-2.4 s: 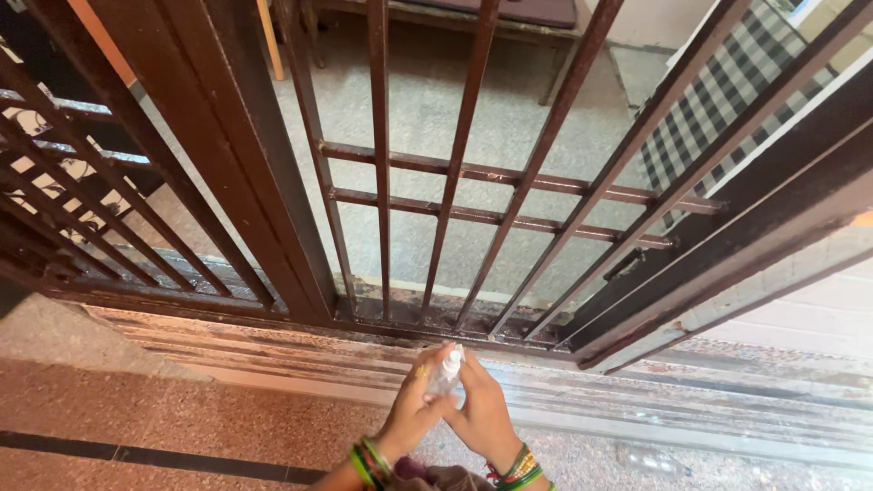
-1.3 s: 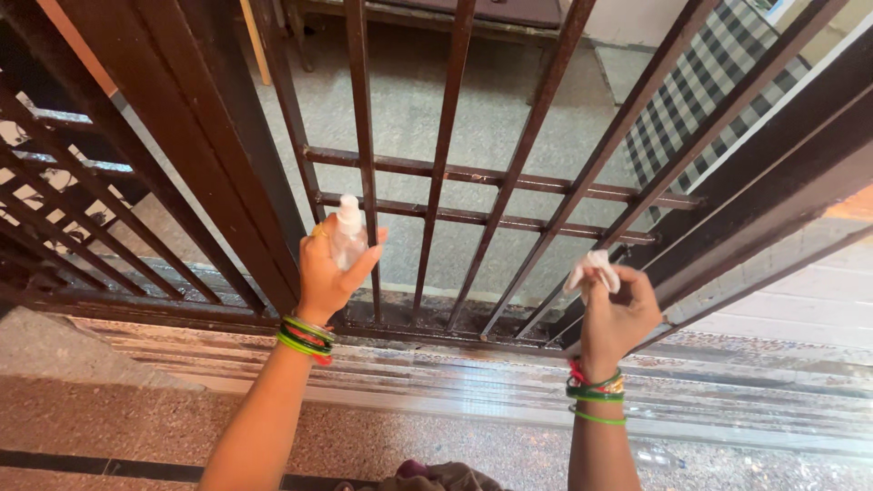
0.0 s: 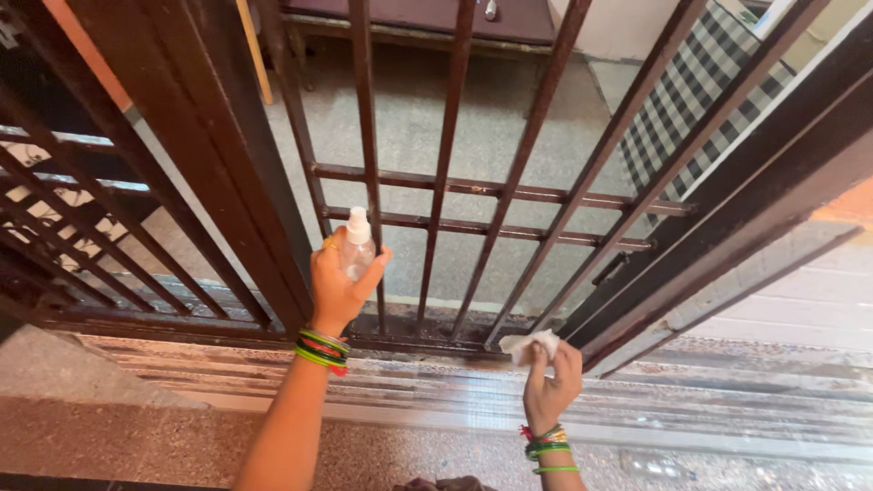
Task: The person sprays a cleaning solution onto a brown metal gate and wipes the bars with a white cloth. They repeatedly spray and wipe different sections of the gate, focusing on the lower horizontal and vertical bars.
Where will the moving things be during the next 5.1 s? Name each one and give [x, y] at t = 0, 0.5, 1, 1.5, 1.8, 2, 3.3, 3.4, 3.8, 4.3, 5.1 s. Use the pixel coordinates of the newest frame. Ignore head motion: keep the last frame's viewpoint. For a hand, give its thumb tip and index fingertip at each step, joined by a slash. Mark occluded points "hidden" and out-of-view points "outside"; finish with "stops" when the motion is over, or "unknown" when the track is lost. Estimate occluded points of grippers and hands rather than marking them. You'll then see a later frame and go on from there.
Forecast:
small white cloth: [528, 346] [530, 273] [507, 275] [488, 345] [475, 268] [469, 247] [611, 261] [616, 255] [560, 307] [537, 379] [527, 328]
right hand: [539, 343]/[539, 336] [538, 267]/[550, 257] [510, 279]/[512, 275] [492, 349]/[492, 347] [487, 268]/[481, 264] [473, 250]/[474, 247] [621, 264]/[624, 252] [624, 250]/[623, 249] [562, 311]/[562, 307] [540, 388]/[539, 381] [518, 348]/[525, 324]

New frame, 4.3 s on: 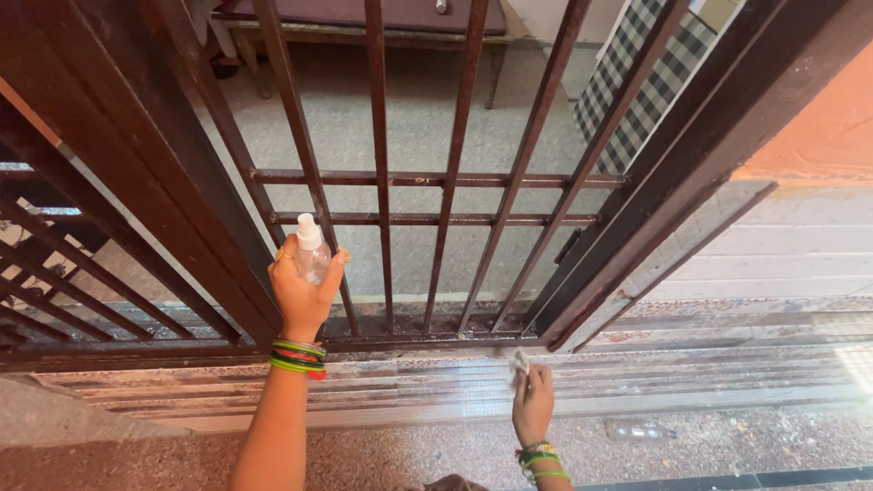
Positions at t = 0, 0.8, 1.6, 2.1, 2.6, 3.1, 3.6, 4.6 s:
small white cloth: [520, 364] [504, 315] [474, 324] [473, 320] [475, 322] [441, 327] [443, 325] [412, 331]
right hand: [522, 372]/[521, 366] [498, 336]/[502, 312] [466, 348]/[473, 312] [447, 348]/[472, 310] [472, 350]/[471, 318] [442, 354]/[441, 327] [445, 348]/[441, 322] [415, 363]/[412, 328]

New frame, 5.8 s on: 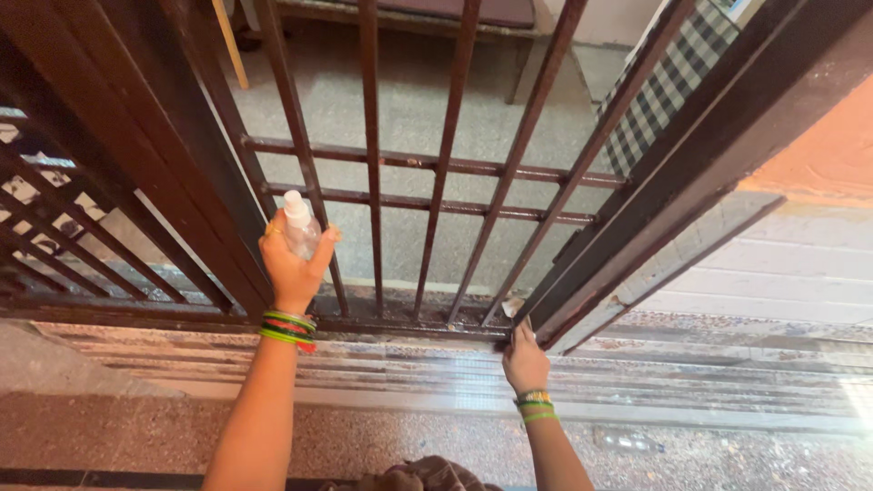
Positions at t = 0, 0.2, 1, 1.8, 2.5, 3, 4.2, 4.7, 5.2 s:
small white cloth: [516, 314] [520, 319] [498, 349] [376, 307] [391, 332] [452, 333] [387, 329] [399, 338] [387, 304]
right hand: [512, 348]/[517, 315] [516, 348]/[519, 320] [500, 367]/[502, 349] [361, 328]/[385, 289] [403, 340]/[405, 304] [434, 345]/[463, 326] [373, 350]/[401, 327] [392, 354]/[408, 336] [376, 325]/[408, 301]

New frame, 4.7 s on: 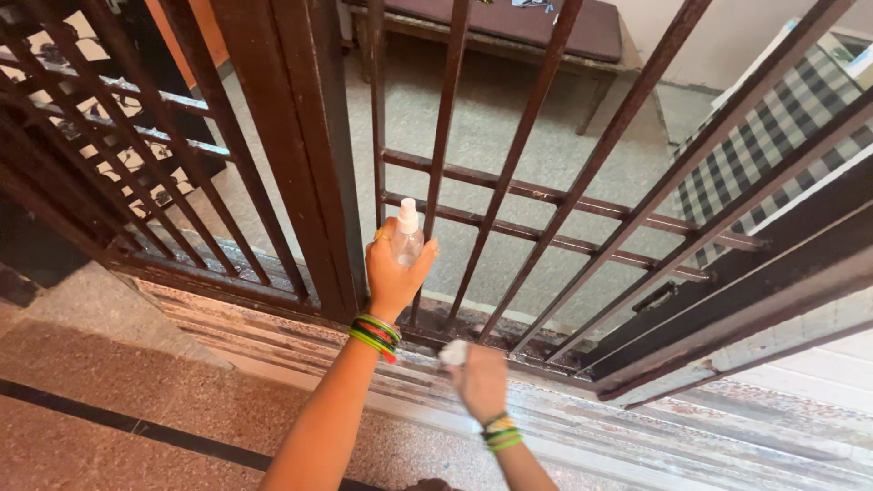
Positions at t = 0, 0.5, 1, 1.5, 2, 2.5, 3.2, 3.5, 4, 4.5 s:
small white cloth: [454, 353] [446, 318] [454, 348] [490, 353] [534, 379] [564, 364] [569, 357] [551, 367] [525, 340] [529, 341]
right hand: [446, 368]/[463, 353] [433, 337]/[465, 319] [451, 378]/[470, 344] [475, 368]/[503, 347] [543, 393]/[536, 369] [562, 384]/[557, 354] [566, 378]/[563, 354] [558, 383]/[555, 365] [517, 358]/[521, 336] [516, 356]/[523, 330]

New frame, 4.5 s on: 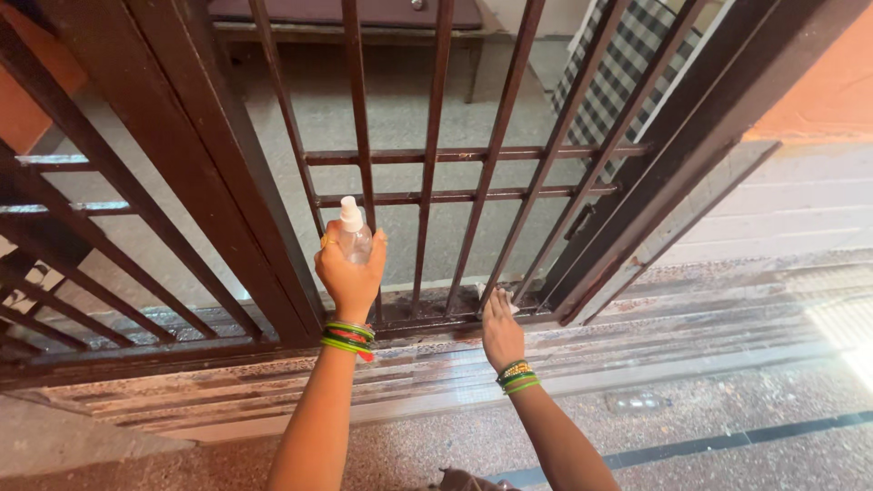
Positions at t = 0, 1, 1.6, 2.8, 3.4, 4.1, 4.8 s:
small white cloth: [498, 300] [466, 313] [465, 314] [428, 318] [442, 354] [524, 301] [525, 312]
right hand: [491, 318]/[490, 293] [466, 325]/[459, 299] [466, 334]/[459, 307] [435, 339]/[426, 313] [471, 362]/[451, 341] [519, 320]/[523, 296] [511, 338]/[518, 312]

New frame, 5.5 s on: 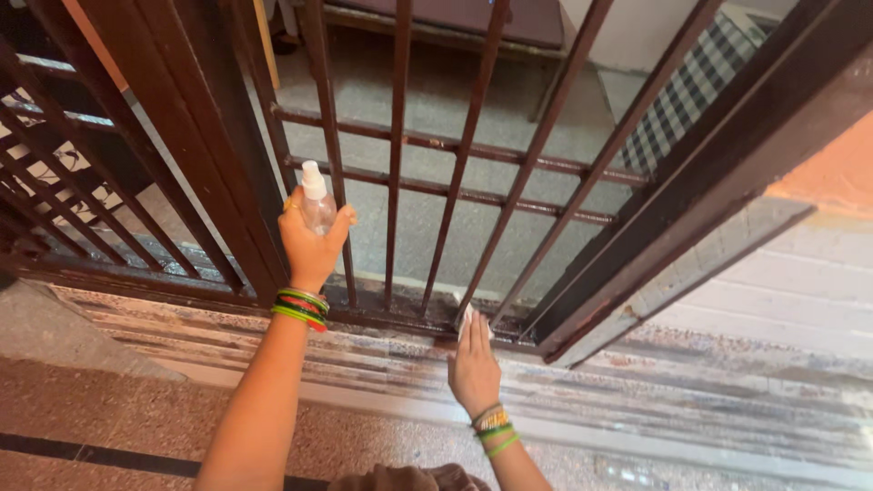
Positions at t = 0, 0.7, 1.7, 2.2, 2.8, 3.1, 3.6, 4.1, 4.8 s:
small white cloth: [471, 319] [459, 325] [443, 313] [436, 305] [422, 321] [401, 316] [400, 311] [373, 311] [367, 290]
right hand: [458, 355]/[472, 316] [456, 351]/[453, 338] [444, 337]/[444, 302] [448, 328]/[444, 296] [437, 336]/[433, 324] [410, 349]/[406, 319] [396, 352]/[404, 313] [363, 371]/[378, 324] [377, 334]/[373, 295]

